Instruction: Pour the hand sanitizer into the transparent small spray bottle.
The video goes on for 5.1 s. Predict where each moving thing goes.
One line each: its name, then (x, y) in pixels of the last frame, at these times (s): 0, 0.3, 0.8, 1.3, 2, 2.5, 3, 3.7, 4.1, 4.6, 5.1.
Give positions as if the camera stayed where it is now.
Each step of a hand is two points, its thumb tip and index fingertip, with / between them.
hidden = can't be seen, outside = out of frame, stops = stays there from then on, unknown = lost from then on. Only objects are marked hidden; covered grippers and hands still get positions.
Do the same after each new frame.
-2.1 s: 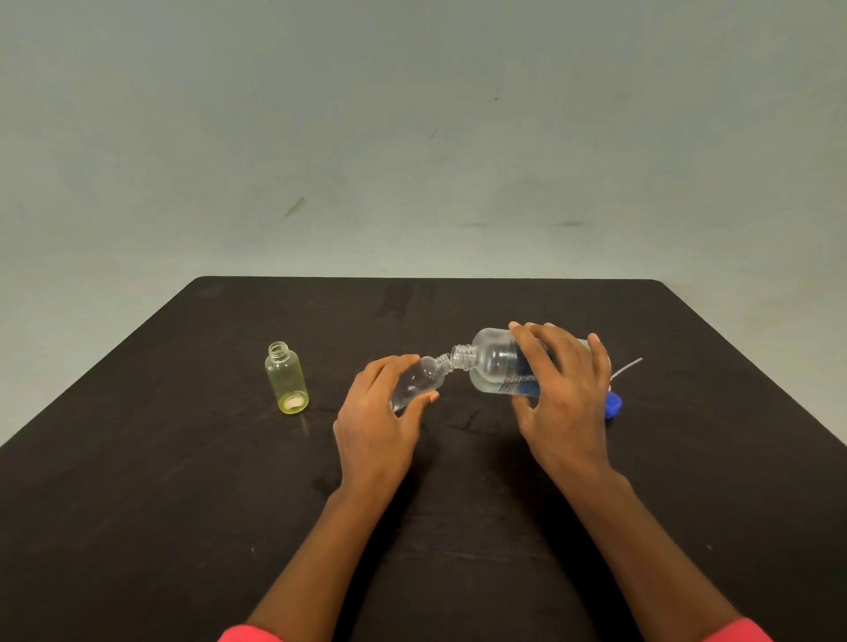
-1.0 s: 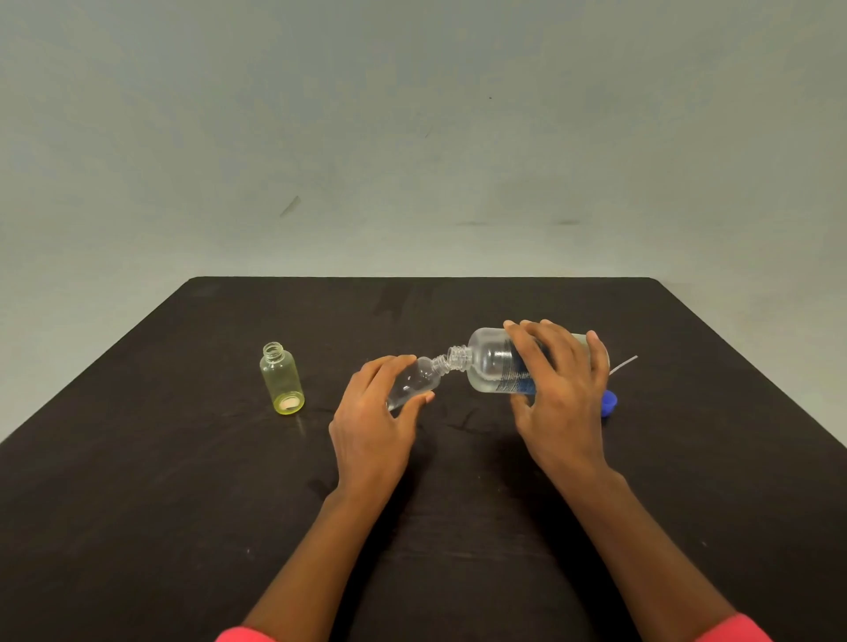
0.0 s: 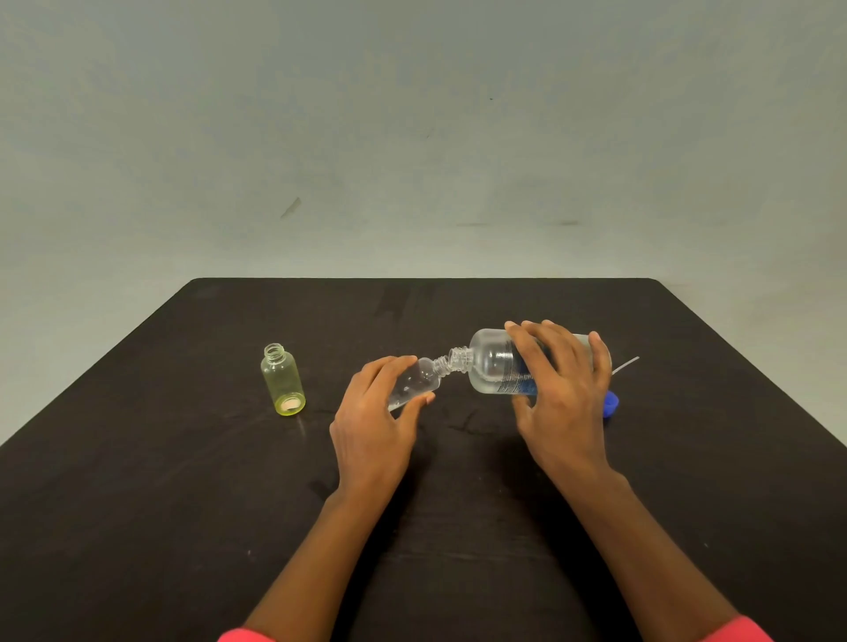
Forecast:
left hand: (428, 396)/(414, 361) (428, 396)/(414, 359) (427, 395)/(412, 359) (428, 395)/(414, 359) (429, 398)/(413, 360) (432, 398)/(417, 360) (433, 399)/(417, 361) (443, 398)/(421, 360) (447, 398)/(425, 361) (442, 397)/(424, 362) (438, 396)/(421, 361)

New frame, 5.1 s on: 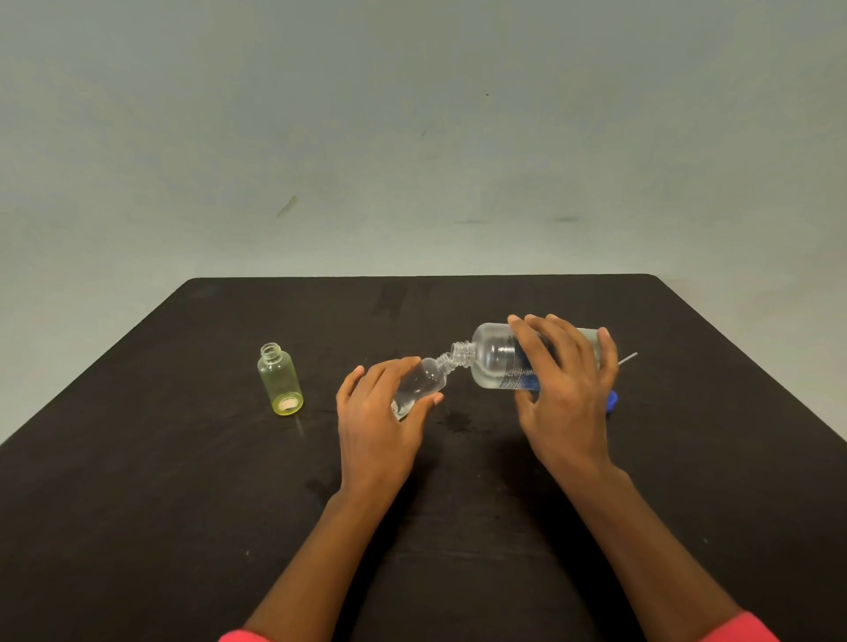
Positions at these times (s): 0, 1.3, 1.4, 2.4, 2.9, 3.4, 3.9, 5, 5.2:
right hand: (525, 386)/(519, 316) (524, 386)/(519, 315) (524, 386)/(519, 315) (523, 386)/(520, 315) (524, 388)/(518, 315) (520, 388)/(518, 318) (507, 386)/(521, 320) (526, 384)/(524, 316) (529, 383)/(527, 314)

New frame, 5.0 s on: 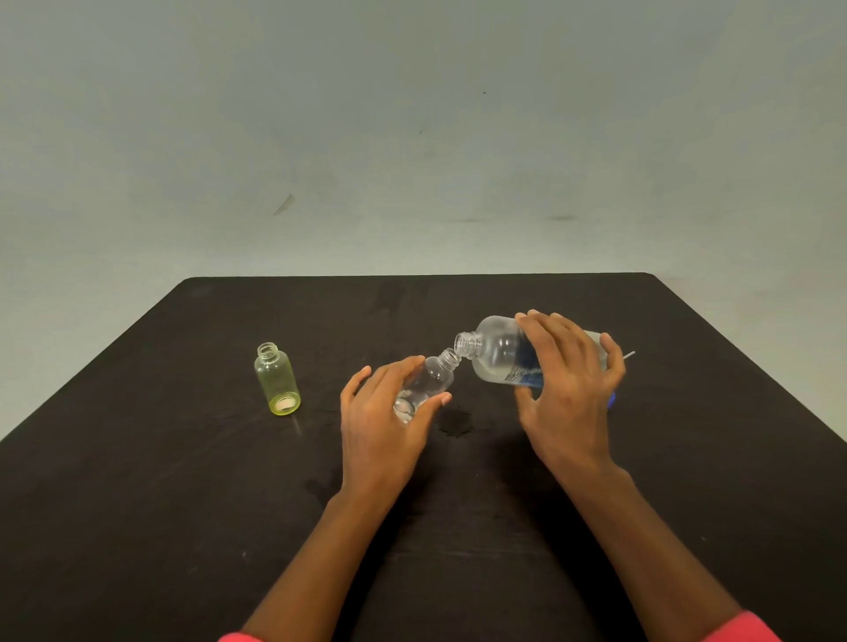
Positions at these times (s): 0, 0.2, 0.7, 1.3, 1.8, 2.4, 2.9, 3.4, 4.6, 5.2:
large clear hand sanitizer bottle with blue label: (531, 355) (534, 351) (537, 349) (538, 347) (537, 348) (539, 347) stops
right hand: (523, 383)/(522, 315) (527, 382)/(525, 312) (528, 381)/(528, 309) (531, 377)/(527, 308) (530, 377)/(527, 308) (534, 375)/(528, 307) (535, 374)/(530, 306) stops

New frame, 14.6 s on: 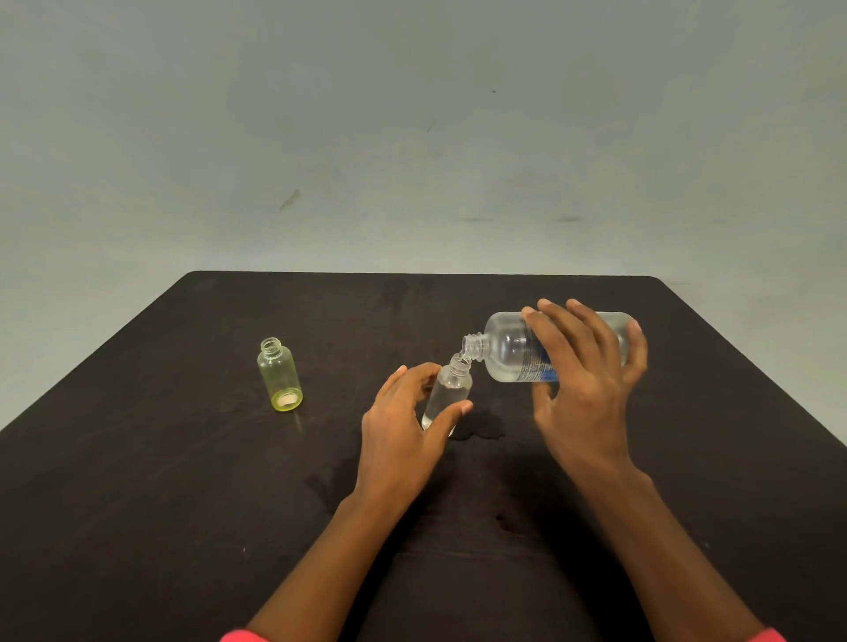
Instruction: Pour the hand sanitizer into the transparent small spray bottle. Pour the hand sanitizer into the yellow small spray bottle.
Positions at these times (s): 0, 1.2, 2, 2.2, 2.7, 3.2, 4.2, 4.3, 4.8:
small transparent spray bottle: (449, 394) (448, 394) (370, 371) stops
small yellow spray bottle: (281, 376) (281, 376) (281, 376) (281, 376) (281, 376) (270, 371) (436, 386) (439, 387) (444, 392)
left hand: (468, 403)/(446, 372) (471, 401)/(447, 368) (387, 368)/(362, 353) (389, 370)/(359, 352) (308, 337)/(269, 333) (290, 357)/(258, 352) (466, 399)/(440, 363) (467, 399)/(443, 364) (474, 405)/(451, 368)
right hand: (546, 373)/(534, 305) (533, 380)/(534, 308) (527, 376)/(542, 310) (526, 376)/(543, 308) (525, 376)/(542, 309) (524, 375)/(543, 309) (534, 377)/(537, 305) stops

